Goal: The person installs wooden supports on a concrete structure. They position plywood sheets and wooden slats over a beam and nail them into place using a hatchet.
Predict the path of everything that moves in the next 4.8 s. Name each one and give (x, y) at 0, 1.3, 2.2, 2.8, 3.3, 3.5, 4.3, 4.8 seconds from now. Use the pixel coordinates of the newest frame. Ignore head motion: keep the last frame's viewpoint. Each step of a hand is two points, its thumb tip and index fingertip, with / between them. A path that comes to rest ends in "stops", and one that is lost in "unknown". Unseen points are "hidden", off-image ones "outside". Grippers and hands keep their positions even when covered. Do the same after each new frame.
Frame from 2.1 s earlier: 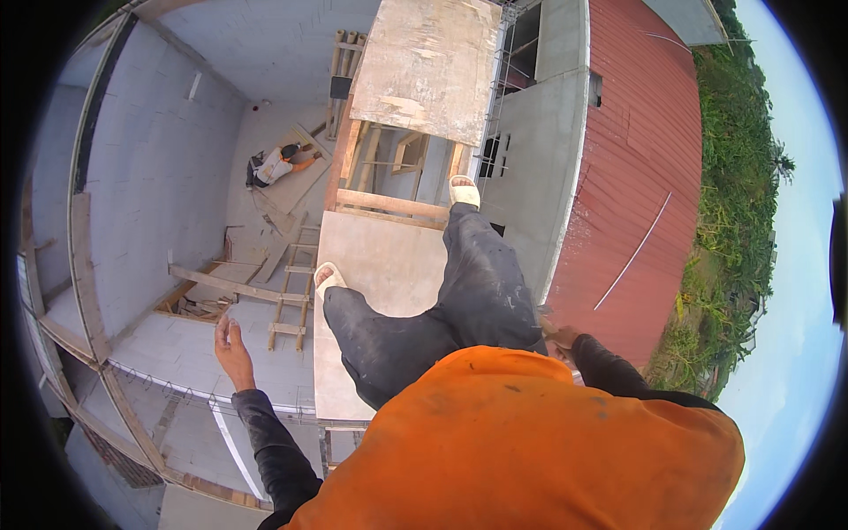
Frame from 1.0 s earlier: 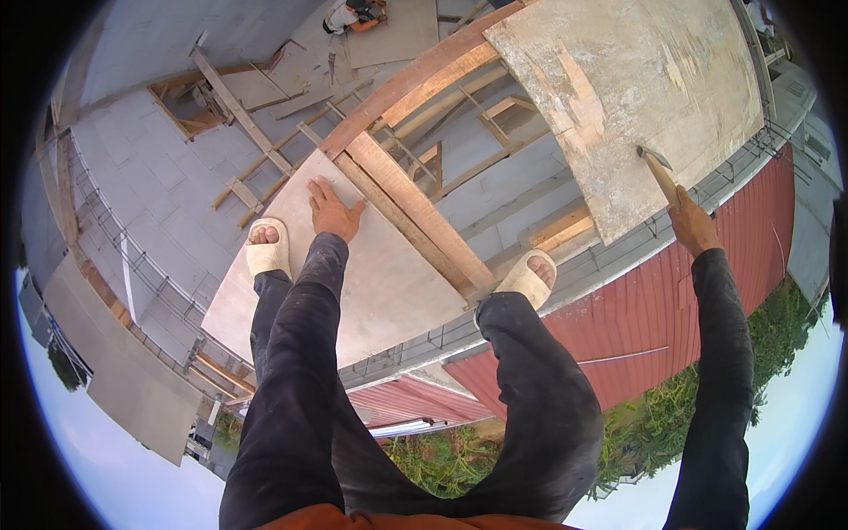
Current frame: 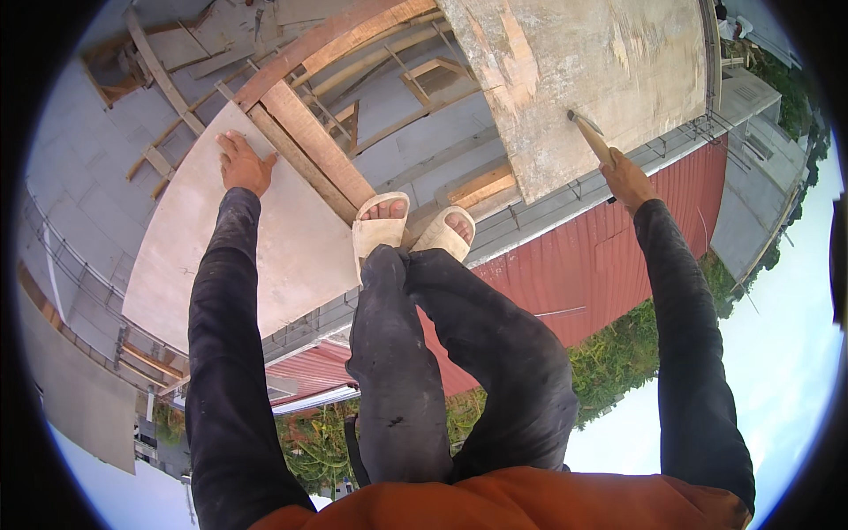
hatchet with wooden handle: (592, 138) (428, 110) (357, 118) (376, 139) (394, 151) (401, 177) (406, 178) (415, 181)
left hand: (271, 154)/(230, 130) (280, 151)/(232, 132) (276, 149)/(229, 133) (287, 145)/(227, 131) (295, 146)/(228, 135) (294, 147)/(228, 137) stops
right hand: (603, 165)/(610, 158) (492, 140)/(496, 125) (383, 132)/(382, 119) (406, 134)/(403, 125) (422, 143)/(417, 136) (420, 160)/(414, 154) (425, 158)/(419, 152) (430, 164)/(426, 158)

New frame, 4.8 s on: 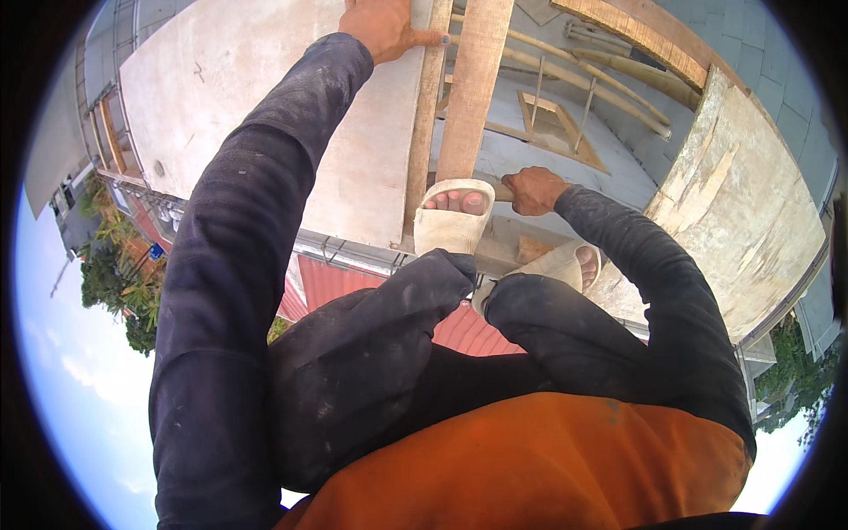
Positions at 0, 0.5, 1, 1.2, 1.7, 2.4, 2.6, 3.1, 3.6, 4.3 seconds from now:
hatchet with wooden handle: (498, 191) (502, 191) (505, 185) (529, 150) (511, 111) (502, 100) (502, 98) (502, 95) (498, 156) (513, 179)
left hand: (435, 39)/outside (428, 50)/outside (424, 44)/outside (430, 46)/outside (431, 36)/outside (429, 18)/outside (426, 15)/outside (429, 18)/outside (450, 27)/outside (452, 32)/outside
right hand: (528, 191)/(527, 182) (529, 200)/(523, 188) (538, 190)/(532, 176) (543, 184)/(545, 172) (538, 150)/(541, 133) (526, 135)/(531, 127) (525, 128)/(530, 120) (518, 129)/(524, 122) (531, 170)/(531, 158) (545, 192)/(544, 179)

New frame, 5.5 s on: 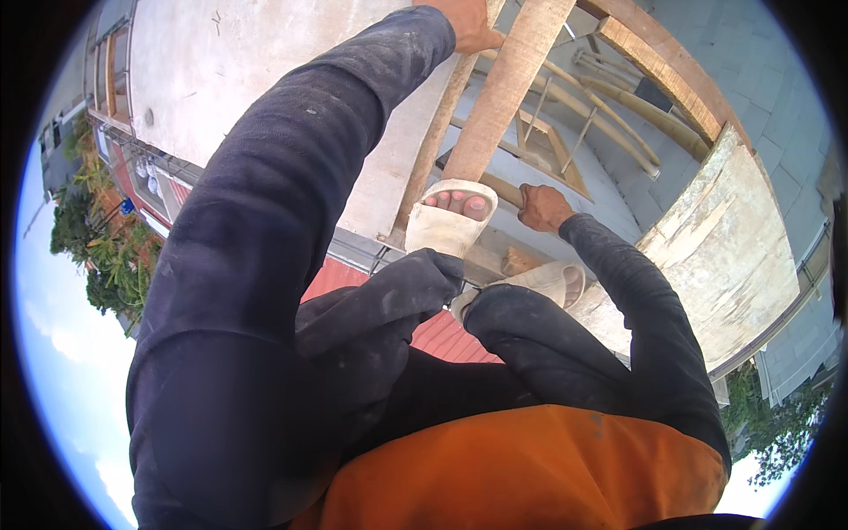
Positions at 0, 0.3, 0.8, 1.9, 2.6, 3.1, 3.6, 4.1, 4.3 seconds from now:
hatchet with wooden handle: (500, 188) (512, 176) (515, 172) (520, 98) (517, 97) (487, 184) (529, 167) (526, 168) (501, 202)
right hand: (529, 212)/(531, 201) (547, 204)/(549, 192) (545, 208)/(547, 195) (517, 126)/(524, 115) (511, 128)/(520, 117) (508, 204)/(506, 182) (529, 203)/(537, 191) (541, 199)/(545, 184) (508, 216)/(506, 196)

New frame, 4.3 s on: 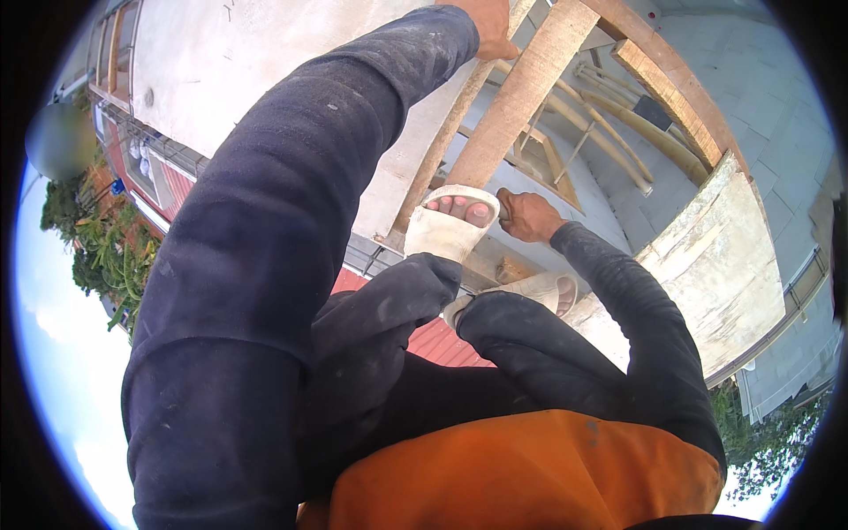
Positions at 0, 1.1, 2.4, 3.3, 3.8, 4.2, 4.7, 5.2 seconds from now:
hatchet with wooden handle: (501, 209) (554, 127) (565, 183) (539, 174) (534, 181) (508, 210) (505, 209) (499, 216)
left hand: (511, 51)/outside (499, 24)/outside (380, 167)/(381, 88) (375, 178)/(409, 92) unknown
right hand: (508, 223)/(507, 203) (561, 157)/(584, 141) (587, 227)/(596, 198) (523, 216)/(532, 207) (540, 216)/(546, 202) (520, 226)/(519, 205) (519, 227)/(516, 206) (517, 228)/(512, 209)

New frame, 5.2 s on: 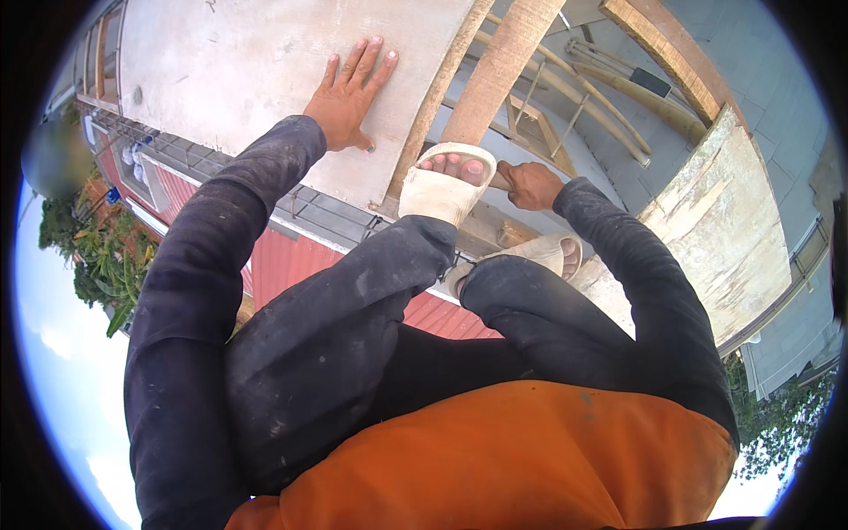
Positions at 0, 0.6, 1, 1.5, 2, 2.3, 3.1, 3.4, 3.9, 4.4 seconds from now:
hatchet with wooden handle: (500, 180) (513, 173) (503, 185) (520, 155) (536, 142) (513, 178) (554, 135) (515, 174) (502, 185) (489, 199)
right hand: (518, 191)/(513, 173) (527, 191)/(521, 172) (526, 196)/(526, 179) (534, 192)/(537, 177) (540, 182)/(545, 170) (534, 187)/(530, 168) (546, 173)/(554, 161) (534, 188)/(532, 168) (521, 195)/(515, 174) (505, 209)/(502, 187)

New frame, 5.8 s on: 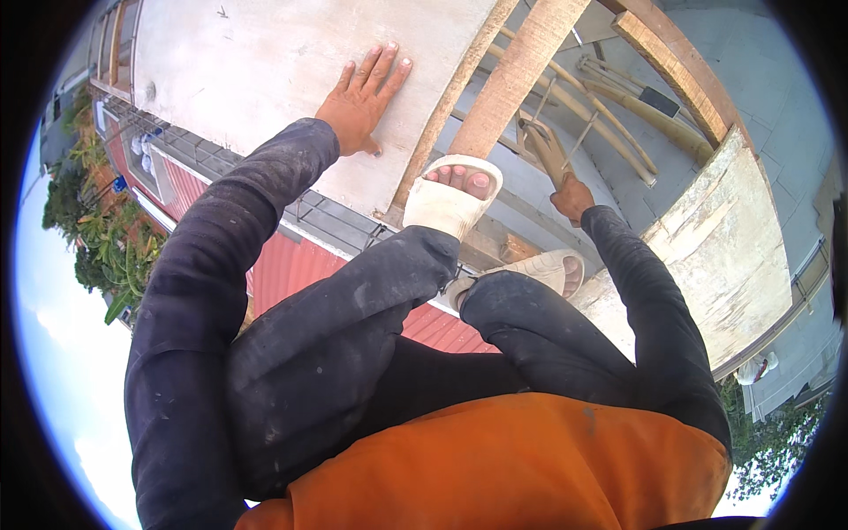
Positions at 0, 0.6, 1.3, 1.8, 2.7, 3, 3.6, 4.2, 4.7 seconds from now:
hatchet with wooden handle: (547, 154) (552, 153) (549, 153) (547, 143) (522, 113) (523, 90) (524, 88) (531, 102) (530, 101)
right hand: (557, 197)/(563, 184) (553, 192)/(561, 181) (536, 196)/(543, 184) (547, 185)/(556, 173) (525, 146)/(537, 135) (528, 103)/(527, 124) (534, 111)/(525, 135) (542, 126)/(537, 144) (539, 126)/(537, 141)

